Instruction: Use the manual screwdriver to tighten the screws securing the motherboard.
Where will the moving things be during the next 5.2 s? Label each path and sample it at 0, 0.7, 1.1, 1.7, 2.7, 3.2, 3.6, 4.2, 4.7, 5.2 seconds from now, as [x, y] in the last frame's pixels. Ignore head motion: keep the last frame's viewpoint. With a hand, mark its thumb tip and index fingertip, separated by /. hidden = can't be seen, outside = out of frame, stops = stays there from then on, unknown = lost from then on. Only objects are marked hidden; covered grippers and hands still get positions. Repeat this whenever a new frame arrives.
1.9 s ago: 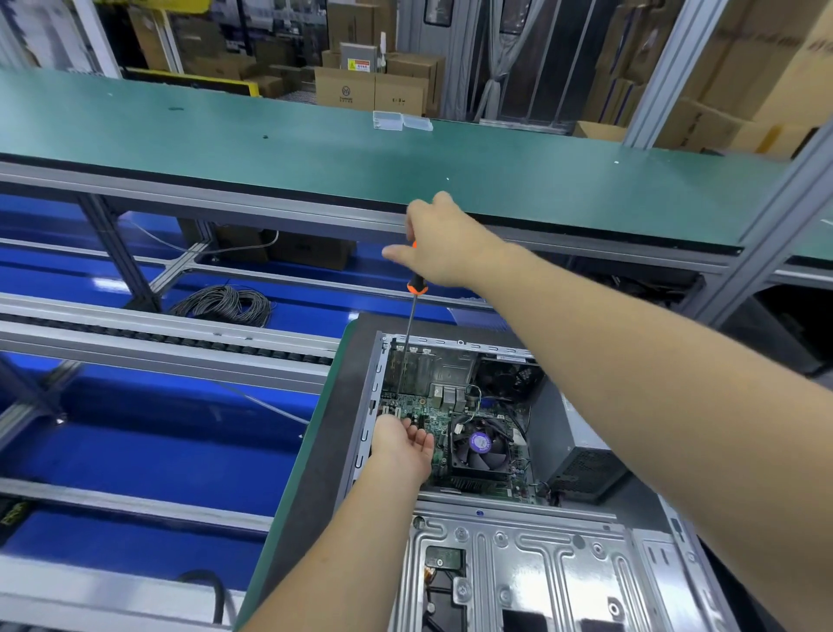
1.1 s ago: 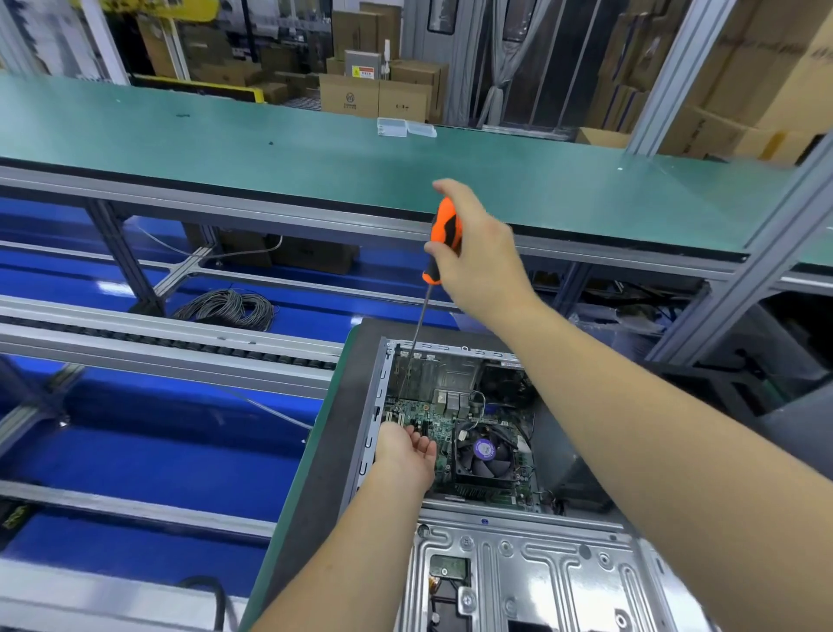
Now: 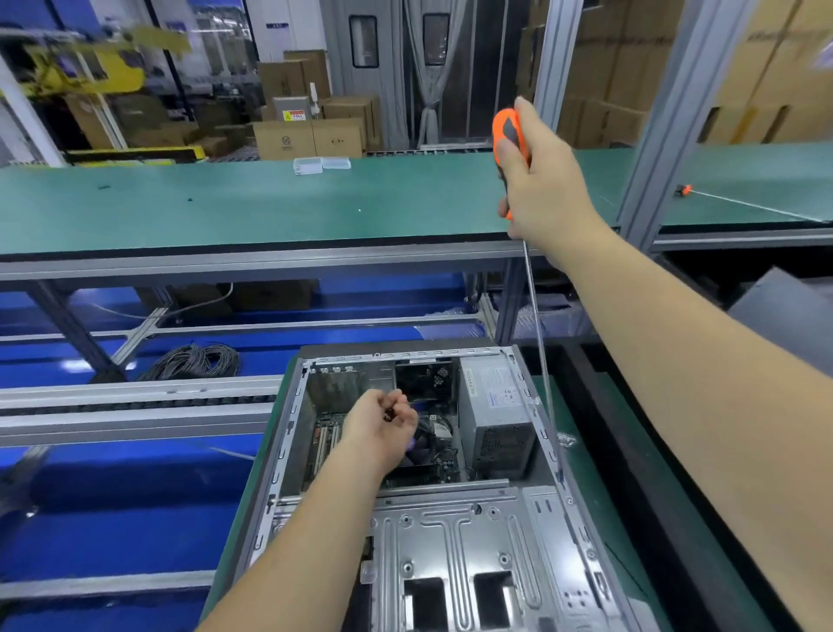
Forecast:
long screwdriver with orange and black handle: [518, 219] [502, 388] [475, 397] [510, 353] [472, 406] [472, 406] [472, 407] [440, 420] [434, 420] [434, 422]
left hand: [389, 400]/[397, 398] [496, 375]/[528, 390] [486, 372]/[500, 385] [531, 356]/[518, 353] [475, 392]/[486, 394] [471, 392]/[486, 394] [472, 392]/[486, 393] [438, 401]/[458, 405] [433, 404]/[449, 407] [432, 406]/[447, 407]
right hand: [505, 139]/[524, 94] [484, 357]/[507, 377] [500, 357]/[484, 373] [521, 374]/[530, 376] [592, 461]/[577, 470] [588, 446]/[574, 466] [586, 436]/[581, 455] [494, 371]/[499, 368] [567, 392]/[565, 396] [581, 434]/[578, 426]

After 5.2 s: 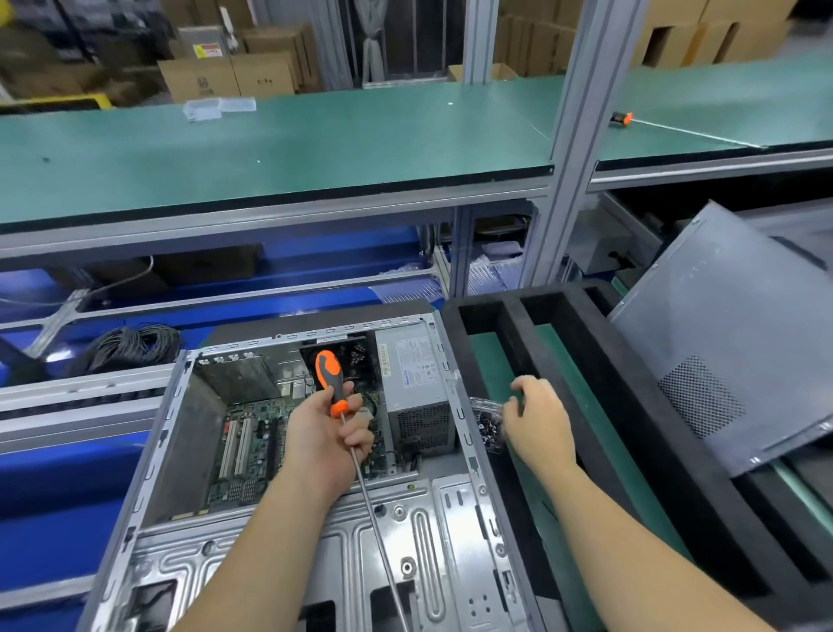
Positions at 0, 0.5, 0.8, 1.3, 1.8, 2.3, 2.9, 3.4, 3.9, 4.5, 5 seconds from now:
long screwdriver with orange and black handle: [340, 409] [349, 405] [351, 404] [354, 403] [353, 404] [353, 404] [354, 405] [356, 403] [363, 399] [398, 313] [466, 326]
small clear plastic screw box: [488, 422] [487, 423] [511, 419] [515, 422] [516, 418] [523, 422] [492, 414] [521, 431] [514, 453] [516, 462] hidden
left hand: [339, 390]/[354, 391] [341, 391]/[356, 389] [341, 391]/[356, 389] [342, 392]/[356, 390] [342, 392]/[357, 391] [340, 392]/[355, 391] [340, 394]/[354, 392] [343, 395]/[357, 395] [343, 394]/[358, 394] [391, 282]/[399, 279] [382, 305]/[378, 309]
right hand: [510, 399]/[508, 389] [472, 442]/[501, 446] [503, 435]/[514, 432] [511, 432]/[516, 423] [497, 440]/[506, 421] [516, 434]/[518, 432] [499, 412]/[503, 424] [530, 430]/[534, 434] [530, 468]/[530, 472] [399, 313]/[398, 336] [467, 349]/[463, 359]

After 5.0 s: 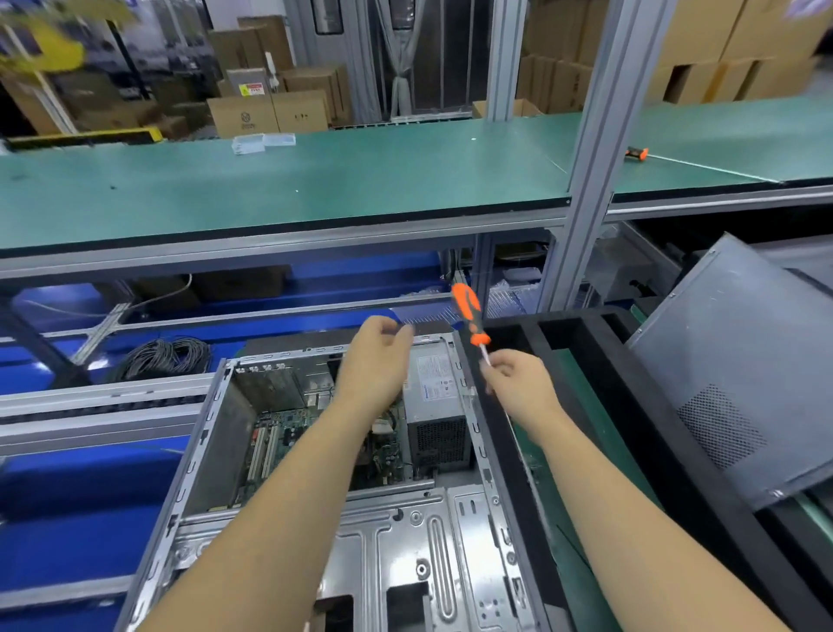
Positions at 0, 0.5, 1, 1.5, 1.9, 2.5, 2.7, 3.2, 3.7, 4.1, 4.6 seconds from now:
long screwdriver with orange and black handle: [480, 340] [448, 377] [415, 414] [415, 414] [415, 414] [415, 414] [415, 414] [415, 414] hidden hidden hidden
open metal computer case: hidden [363, 504] [333, 479] [308, 464] [310, 465] [323, 436] [324, 437] [344, 433] [347, 422] [358, 413] [348, 424]
left hand: [406, 323]/[402, 327] [238, 431]/[200, 408] [219, 400]/[218, 358] [348, 353]/[324, 325] [300, 430]/[269, 385] [313, 402]/[291, 361] [310, 402]/[296, 356] [355, 373]/[342, 340] [342, 402]/[312, 361] [323, 407]/[320, 410] [221, 598]/[209, 617]
right hand: [483, 368]/[479, 377] [489, 412]/[489, 419] [404, 335]/[429, 357] [431, 366]/[447, 384] [406, 358]/[432, 369] [407, 321]/[425, 295] [418, 315]/[434, 315] [443, 369]/[465, 357] [440, 353]/[455, 353] [459, 368]/[484, 363] [302, 498]/[312, 554]

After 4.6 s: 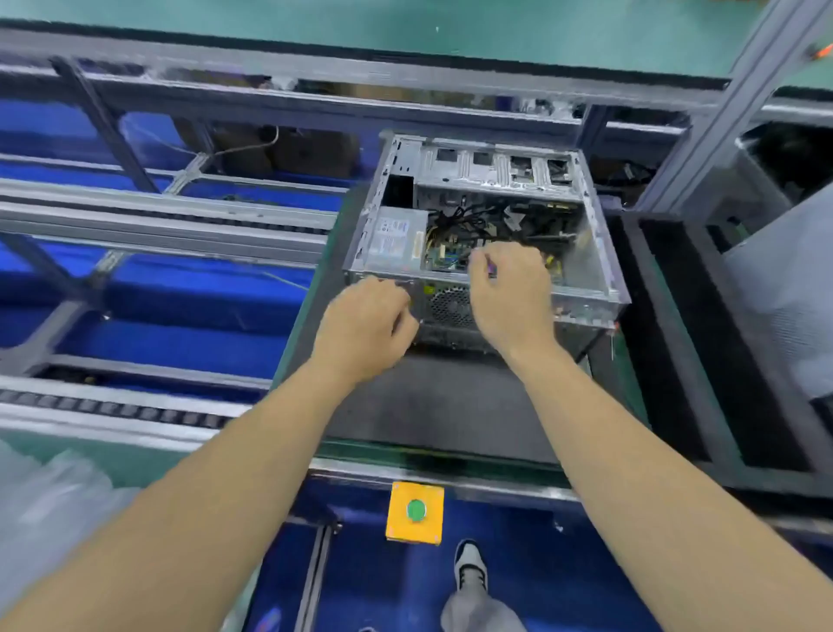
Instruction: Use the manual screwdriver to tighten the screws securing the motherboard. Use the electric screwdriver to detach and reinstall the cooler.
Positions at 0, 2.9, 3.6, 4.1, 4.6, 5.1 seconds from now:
blue corded electric screwdriver: hidden [510, 176] [484, 191] [468, 207] [463, 207] [459, 214]
left hand: [403, 310]/[388, 326] [507, 180]/[526, 165] [444, 240]/[440, 241] [428, 217]/[414, 233] stops
right hand: [479, 250]/[483, 289] [489, 187]/[489, 145] [502, 148]/[482, 174] [473, 168]/[461, 200] [463, 167]/[451, 203] [454, 180]/[447, 212]

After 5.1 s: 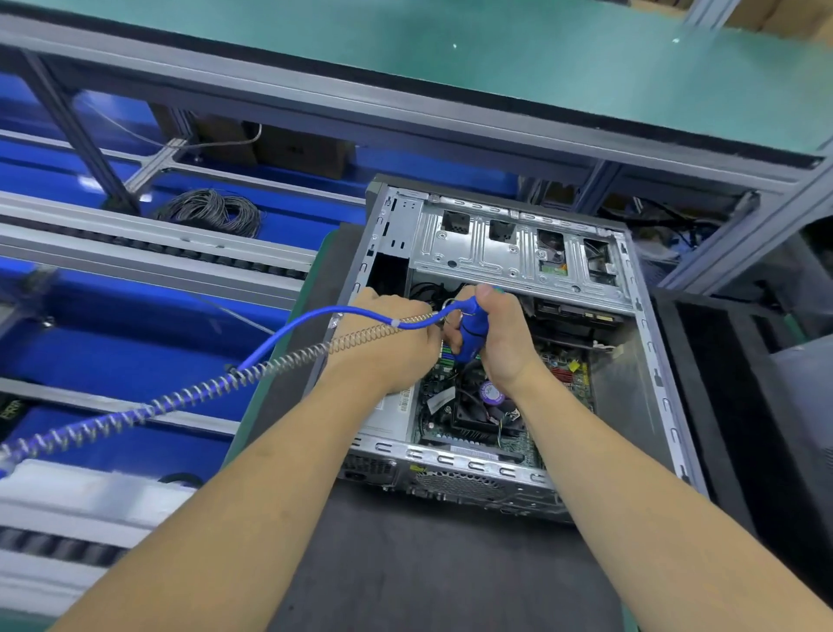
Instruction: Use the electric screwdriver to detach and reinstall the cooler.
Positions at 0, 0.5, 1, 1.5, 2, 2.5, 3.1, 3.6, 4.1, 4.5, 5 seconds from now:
blue corded electric screwdriver: [472, 334] [490, 354] [476, 360] [474, 368] [476, 375] [593, 334] [584, 347] [573, 352] [575, 359] [579, 356] [576, 379]
left hand: [427, 314]/[415, 341] [424, 318]/[408, 342] [426, 319]/[412, 342] [431, 315]/[411, 338] [427, 314]/[409, 338] [503, 376]/[485, 348] [491, 443]/[492, 363] [493, 443]/[491, 364] [490, 442]/[490, 374] stops
right hand: [470, 286]/[455, 324] [502, 288]/[471, 345] [479, 302]/[455, 353] [465, 312]/[451, 359] [469, 335]/[454, 369] [626, 272]/[581, 310] [603, 292]/[566, 334] [583, 299]/[555, 344] [580, 318]/[563, 343] [587, 307]/[564, 340] [580, 321]/[553, 369]

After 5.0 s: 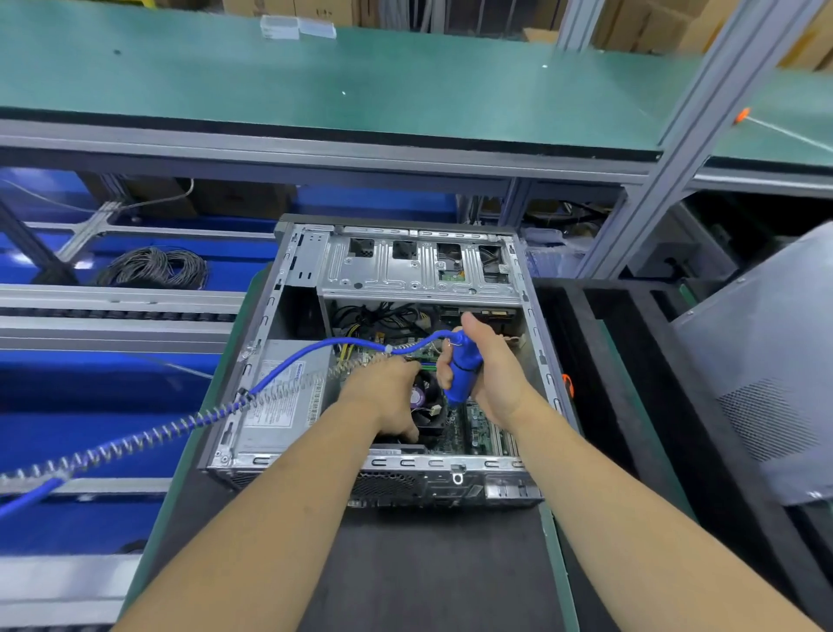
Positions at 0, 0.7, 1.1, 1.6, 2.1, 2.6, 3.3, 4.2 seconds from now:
blue corded electric screwdriver: [463, 369] [459, 379] [462, 384] [464, 383] [460, 390] [465, 390] [466, 389] [465, 339]
right hand: [456, 318]/[445, 364] [444, 335]/[439, 375] [451, 351]/[450, 375] [454, 340]/[450, 377] [443, 356]/[442, 383] [447, 360]/[447, 391] [450, 359]/[446, 389] [464, 290]/[452, 337]

